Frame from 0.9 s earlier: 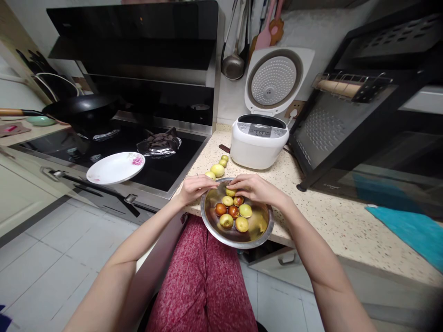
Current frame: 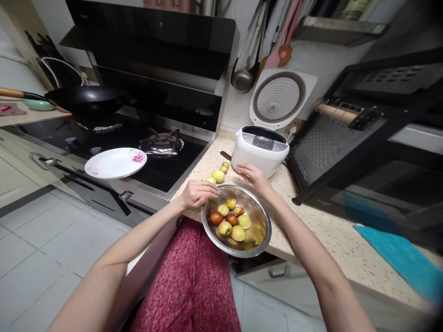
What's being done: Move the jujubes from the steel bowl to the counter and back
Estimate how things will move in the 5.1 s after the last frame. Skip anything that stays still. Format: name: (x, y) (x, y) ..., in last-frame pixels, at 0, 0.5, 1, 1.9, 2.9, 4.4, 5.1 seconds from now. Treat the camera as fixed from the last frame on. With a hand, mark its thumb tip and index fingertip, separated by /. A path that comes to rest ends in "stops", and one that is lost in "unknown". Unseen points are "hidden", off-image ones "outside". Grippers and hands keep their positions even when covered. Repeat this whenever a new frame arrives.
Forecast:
small yellow-green jujube piece: (224, 170) (224, 168) (228, 174) (241, 198) (236, 207) (236, 204) hidden
small green jujube piece: (226, 165) (226, 165) (226, 165) (226, 165) (226, 165) (242, 169) (234, 212)
right hand: (240, 174)/(232, 170) (224, 173)/(219, 168) (228, 178)/(224, 172) (244, 202)/(236, 199) (238, 210)/(231, 208) (244, 175)/(239, 168) (238, 216)/(228, 211)

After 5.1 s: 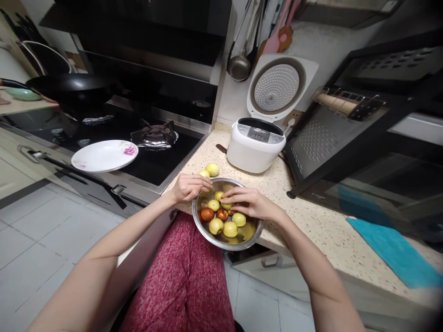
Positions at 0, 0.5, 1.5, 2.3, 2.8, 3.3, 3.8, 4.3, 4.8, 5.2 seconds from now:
large pale yellow jujube: (204, 173) (204, 173) (204, 176) (209, 186) (217, 201) (221, 206) stops
large pale yellow jujube: (212, 170) (212, 170) (212, 170) (212, 170) (212, 170) (212, 170) (212, 170) (209, 171) (211, 169) (229, 194)
left hand: (200, 188)/(210, 194) (200, 187)/(210, 194) (207, 181)/(210, 173) (207, 195)/(212, 180) (214, 212)/(226, 195) (214, 189)/(219, 186) (213, 176)/(219, 165) (211, 176)/(216, 168) (213, 177)/(216, 163) (226, 202)/(235, 188)
right hand: (230, 209)/(220, 204) (230, 209)/(223, 210) (229, 202)/(224, 202) (229, 202)/(223, 203) (229, 201)/(224, 201) (229, 201)/(224, 202) (229, 200)/(224, 201) (229, 199)/(223, 200) (233, 192)/(225, 184) (227, 208)/(225, 180)

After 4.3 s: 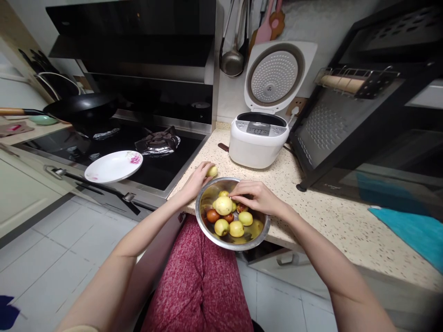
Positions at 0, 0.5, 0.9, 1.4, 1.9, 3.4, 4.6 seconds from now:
steel bowl: (233, 214) (233, 214) (236, 217) (236, 215) (234, 214) (232, 215) (235, 195)
large pale yellow jujube: (212, 172) (212, 169) (232, 194) (242, 197) (244, 205) (241, 207) (244, 190)
left hand: (214, 176)/(218, 168) (214, 178)/(215, 164) (228, 202)/(235, 187) (222, 204)/(231, 203) (211, 209)/(226, 214) (204, 211)/(226, 202) (225, 219)/(240, 214)
right hand: (232, 199)/(227, 200) (235, 191)/(227, 184) (230, 208)/(226, 180) (245, 210)/(233, 191) (251, 213)/(235, 199) (244, 214)/(233, 199) (251, 176)/(255, 180)

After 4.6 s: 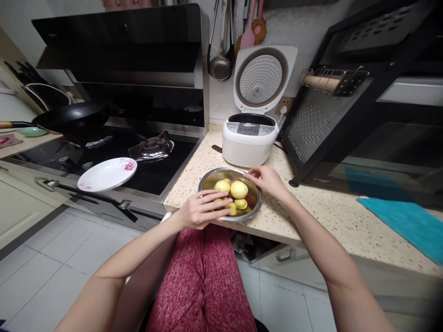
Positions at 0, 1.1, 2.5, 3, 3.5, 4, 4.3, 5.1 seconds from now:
steel bowl: (230, 195) (223, 172) (226, 165) (227, 162) (226, 162) (244, 173) (240, 198) (215, 211)
left hand: (221, 219)/(234, 213) (221, 190)/(211, 159) (216, 184)/(212, 169) (217, 187)/(212, 169) (220, 193)/(216, 170) (218, 192)/(218, 177) (213, 183)/(209, 167) (197, 168)/(198, 159)
right hand: (244, 175)/(249, 179) (233, 151)/(241, 158) (232, 141)/(236, 146) (229, 139)/(231, 148) (227, 140)/(229, 148) (259, 151)/(280, 165) (255, 172)/(276, 188) (223, 187)/(234, 195)

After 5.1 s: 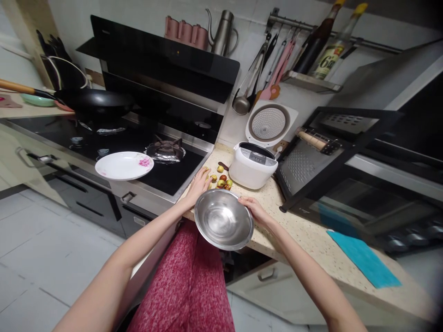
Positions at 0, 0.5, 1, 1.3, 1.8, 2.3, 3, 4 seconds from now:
steel bowl: (224, 219) (227, 222) (230, 226) (230, 228) (232, 225) stops
yellow jujube half: hidden hidden (231, 191) (231, 191) (246, 187) (240, 200) (239, 209) (249, 210)
left hand: (211, 178)/(211, 171) (212, 184)/(220, 196) (212, 203)/(223, 206) (210, 201)/(220, 208) (210, 201)/(221, 208) (212, 205)/(222, 209) stops
right hand: (236, 200)/(240, 208) (235, 185)/(240, 194) (237, 199)/(232, 198) (237, 206)/(231, 202) (245, 192)/(241, 184) (237, 207)/(230, 201) (234, 216)/(228, 209) (232, 191)/(226, 185)

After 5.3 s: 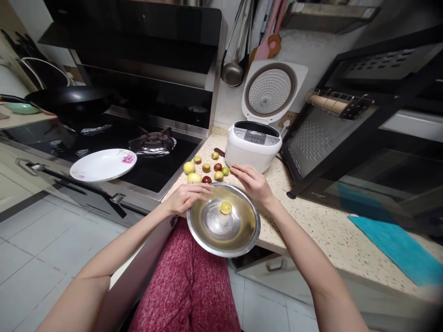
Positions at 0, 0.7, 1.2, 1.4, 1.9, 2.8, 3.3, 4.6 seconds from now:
red and yellow mottled jujube piece: hidden (226, 201) (220, 205) (210, 213) (209, 219) (210, 218) (208, 213) (210, 214)
yellow-green jujube half: (215, 155) (215, 155) (215, 155) (215, 155) (215, 155) (213, 155) (213, 158) (217, 196)
left hand: (196, 201)/(210, 204) (197, 198)/(210, 202) (196, 198)/(210, 203) (195, 207)/(212, 203) (203, 247)/(208, 234) (197, 245)/(212, 220) (198, 243)/(210, 220) (199, 239)/(212, 216)
right hand: (235, 181)/(227, 171) (228, 202)/(218, 202) (228, 200)/(220, 199) (229, 192)/(222, 191) (232, 180)/(225, 179) (216, 156)/(212, 158) (216, 157)/(214, 159) (223, 202)/(214, 194)

